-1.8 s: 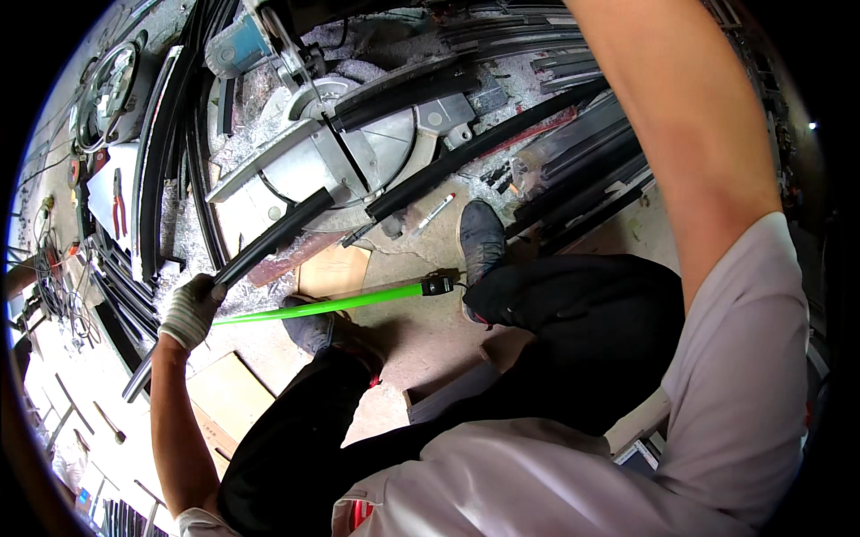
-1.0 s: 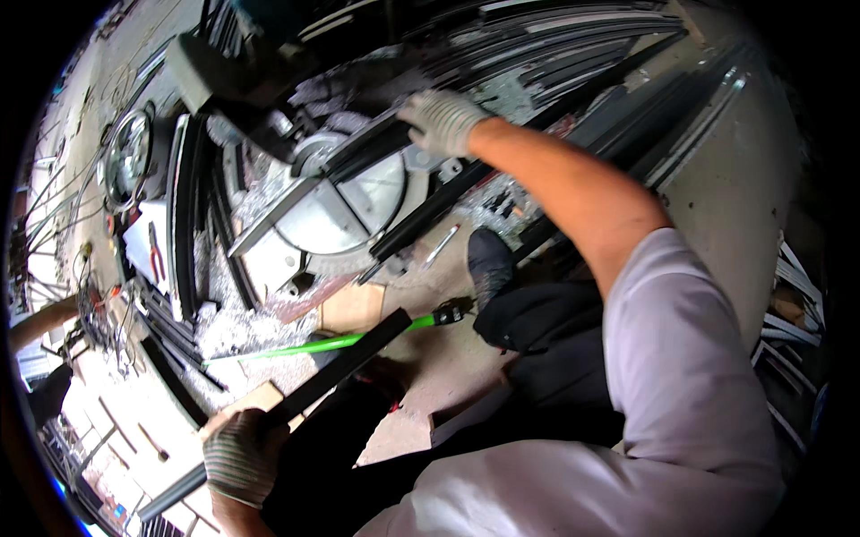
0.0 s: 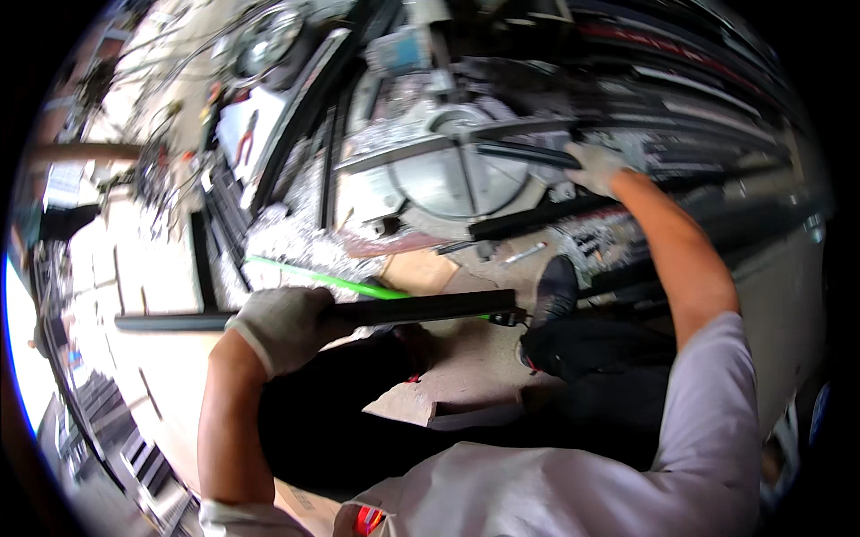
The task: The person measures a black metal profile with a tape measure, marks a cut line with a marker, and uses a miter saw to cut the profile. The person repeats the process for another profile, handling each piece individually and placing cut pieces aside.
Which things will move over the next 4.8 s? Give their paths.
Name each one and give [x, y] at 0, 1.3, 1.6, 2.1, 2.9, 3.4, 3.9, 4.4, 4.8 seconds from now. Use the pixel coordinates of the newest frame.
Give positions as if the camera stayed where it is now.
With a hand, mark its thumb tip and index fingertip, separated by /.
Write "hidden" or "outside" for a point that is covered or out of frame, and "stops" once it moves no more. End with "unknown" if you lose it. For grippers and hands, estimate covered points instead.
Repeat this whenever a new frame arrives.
short black metal profile offcut: [533, 154] [570, 154] [560, 150] [568, 153] [586, 157] outside hidden hidden hidden
left hand: [343, 328]/[327, 321] [346, 343]/[331, 325] [346, 344]/[332, 331] [340, 345]/[329, 332] [342, 345]/[329, 330] [344, 343]/[332, 328] [345, 341]/[331, 326] [333, 328]/[318, 315] [325, 321]/[315, 310]
right hand: [569, 173]/[570, 154] [603, 129]/[617, 118] [579, 120]/[590, 101] [573, 125]/[582, 97] [593, 111]/[610, 107] [626, 46]/[648, 37] [604, 104]/[606, 104] [600, 132]/[606, 128] [593, 187]/[606, 191]

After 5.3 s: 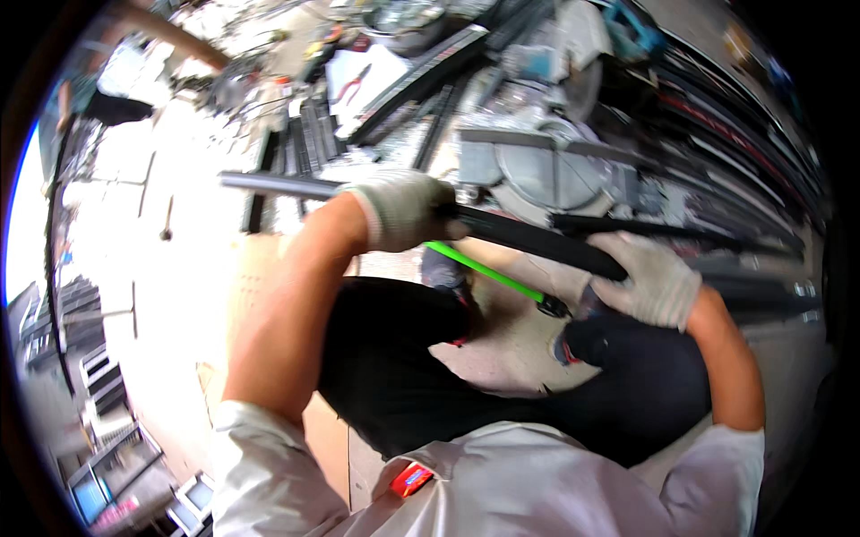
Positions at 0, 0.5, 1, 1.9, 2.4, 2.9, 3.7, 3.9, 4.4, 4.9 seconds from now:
long black metal profile: [423, 211] [415, 158] [403, 89] [379, 94] [379, 89] [375, 87] [384, 90] stops
left hand: [457, 231]/[442, 218] [466, 196]/[444, 162] [403, 86]/[398, 119] [377, 72]/[394, 91] [374, 65]/[400, 88] [370, 64]/[399, 92] stops
right hand: [598, 286]/[598, 247] [580, 253]/[584, 240] [561, 215]/[571, 211] [588, 200]/[595, 170] [599, 202]/[609, 185] [598, 201]/[612, 189] [597, 208]/[606, 189] [596, 210]/[606, 192] [591, 212]/[608, 197] [593, 213]/[609, 201]

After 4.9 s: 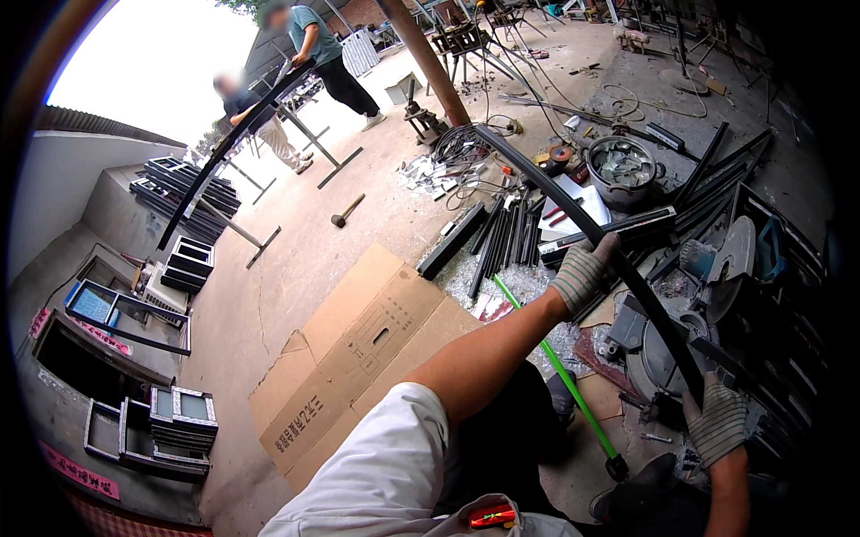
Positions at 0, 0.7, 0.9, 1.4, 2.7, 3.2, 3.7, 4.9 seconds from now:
right hand: [691, 394]/[705, 389] [691, 393]/[707, 386] [693, 392]/[708, 383] [695, 393]/[708, 385] [703, 393]/[718, 390] [703, 394]/[720, 389] [711, 386]/[727, 387] [707, 391]/[720, 377]

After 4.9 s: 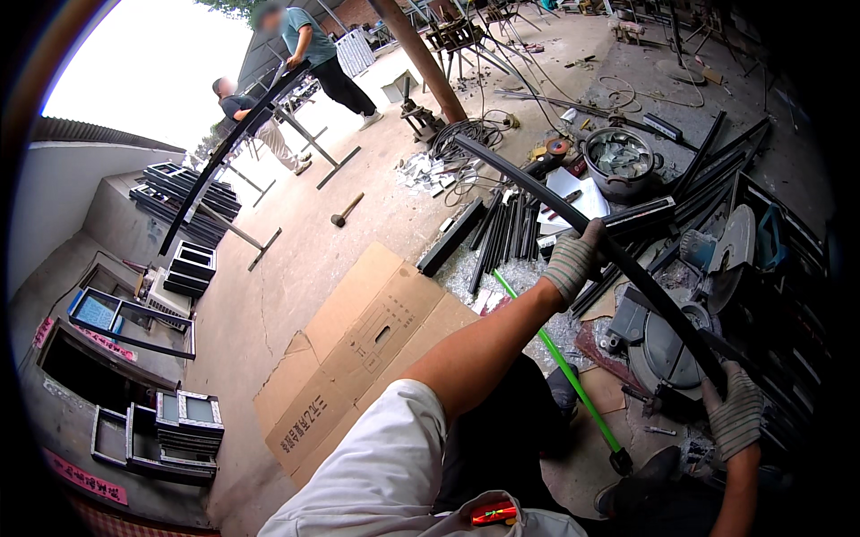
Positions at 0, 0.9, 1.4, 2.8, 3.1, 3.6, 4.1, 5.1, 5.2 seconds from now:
long black metal profile: [601, 240] [598, 243] [632, 272] [654, 272] [681, 279] [733, 297] [730, 318] [719, 310] [721, 313]
left hand: [598, 217]/[604, 244] [595, 220]/[601, 245] [573, 207]/[566, 231] [593, 213]/[595, 233] [637, 227]/[634, 252] [690, 274]/[677, 312] [683, 312]/[662, 323] [670, 314]/[649, 321] [669, 315]/[648, 321]
right hand: [710, 383]/[723, 368] [709, 392]/[719, 378] [706, 386]/[728, 357] [721, 373]/[742, 340] [735, 342]/[747, 304] [802, 272]/[799, 270] [775, 211]/[782, 239] [754, 223]/[774, 237] [755, 218]/[765, 237]

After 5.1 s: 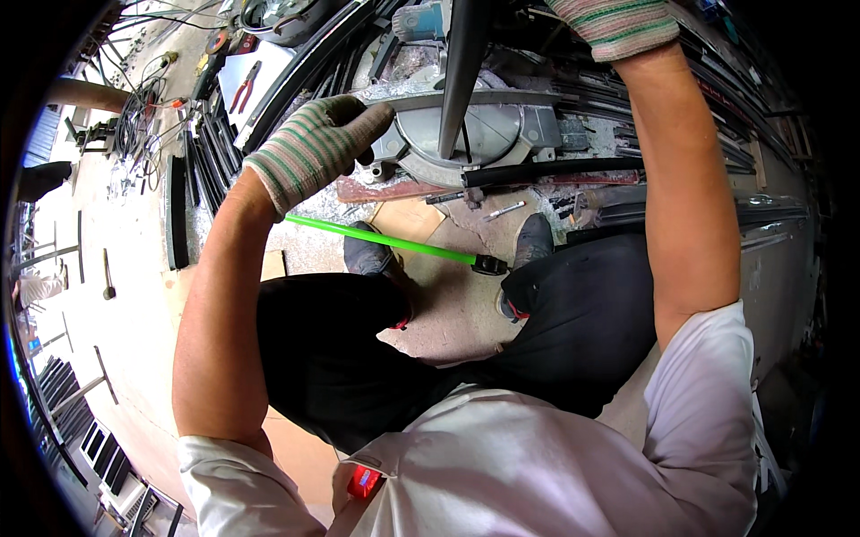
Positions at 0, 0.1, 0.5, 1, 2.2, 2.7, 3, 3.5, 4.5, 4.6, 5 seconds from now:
long black metal profile: [465, 56] [469, 58] [475, 57] [441, 58] [406, 48] [419, 68] [411, 74] [395, 89] [391, 101] stops
left hand: [397, 109]/[379, 134] [396, 111]/[378, 135] [398, 114]/[382, 134] [400, 105]/[386, 102] [357, 139]/[352, 110] [346, 153]/[340, 131] [339, 153]/[335, 134] [336, 161]/[328, 141] [339, 165]/[330, 144] [343, 164]/[327, 151] [346, 164]/[326, 155]

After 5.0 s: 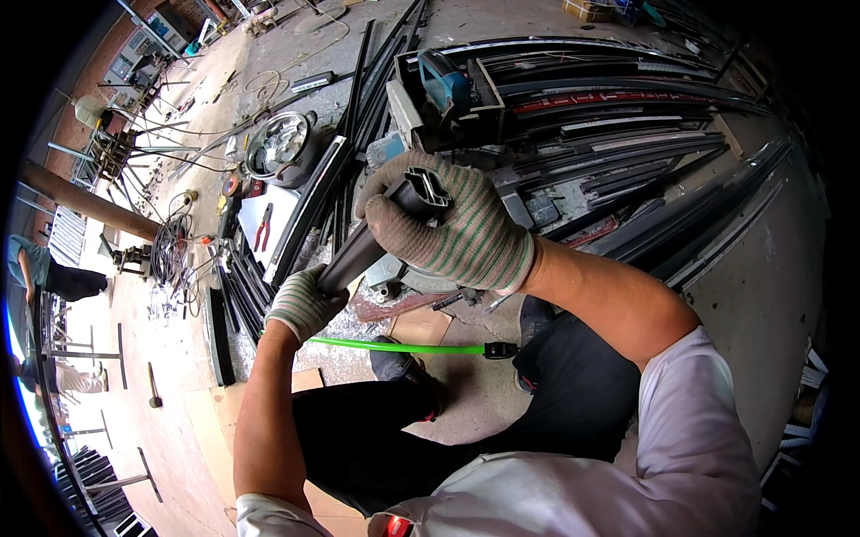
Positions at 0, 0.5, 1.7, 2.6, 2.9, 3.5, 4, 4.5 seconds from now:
long black metal profile: [359, 251] [358, 252] [380, 246] stops
left hand: [347, 295]/[332, 290] [346, 296]/[333, 292] [364, 293]/[358, 281] [372, 294]/[361, 279] stops
right hand: [372, 230]/[369, 201] [372, 233]/[368, 198] [398, 201]/[397, 201] [397, 201]/[398, 203] [399, 195]/[400, 198] [401, 186]/[402, 193] stops

